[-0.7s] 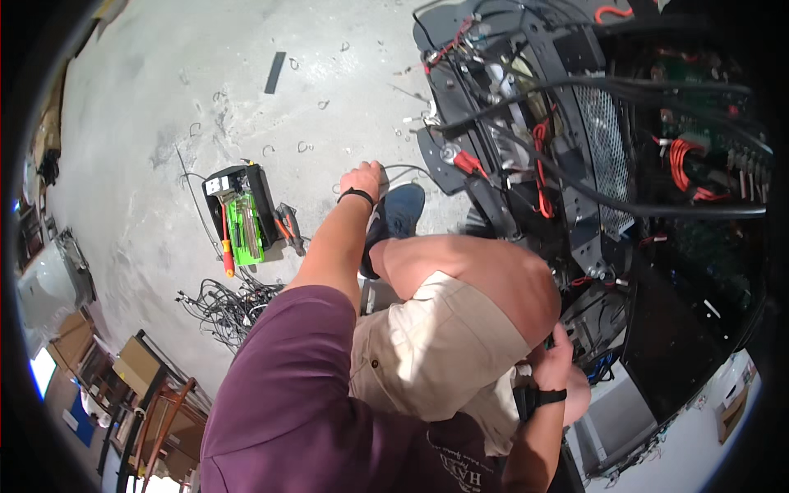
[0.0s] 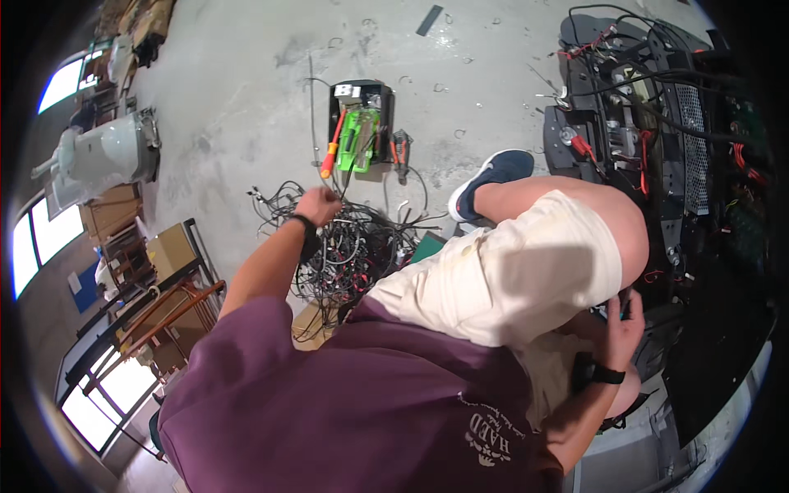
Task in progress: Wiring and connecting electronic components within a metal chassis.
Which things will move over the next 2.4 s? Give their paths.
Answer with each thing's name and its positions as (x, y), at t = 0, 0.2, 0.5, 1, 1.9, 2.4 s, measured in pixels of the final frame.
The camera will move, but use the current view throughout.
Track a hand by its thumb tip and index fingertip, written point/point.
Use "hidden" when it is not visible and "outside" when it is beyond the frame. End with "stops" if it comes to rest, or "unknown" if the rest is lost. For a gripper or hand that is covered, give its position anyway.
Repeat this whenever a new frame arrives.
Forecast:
thin black cable: (382, 217) (358, 228) hidden hidden hidden hidden
green-handled wire cutters: (624, 303) (624, 299) (619, 288) (669, 339) (721, 357) (721, 362)
left hand: (338, 205)/(333, 204) (300, 256)/(292, 255) (329, 197)/(320, 191) (722, 101)/(693, 28) (754, 181)/(717, 150) unknown
right hand: (614, 296)/(617, 290) (618, 288)/(620, 279) (612, 285)/(618, 276) (679, 326)/(680, 318) (733, 337)/(726, 339) (732, 341)/(725, 341)

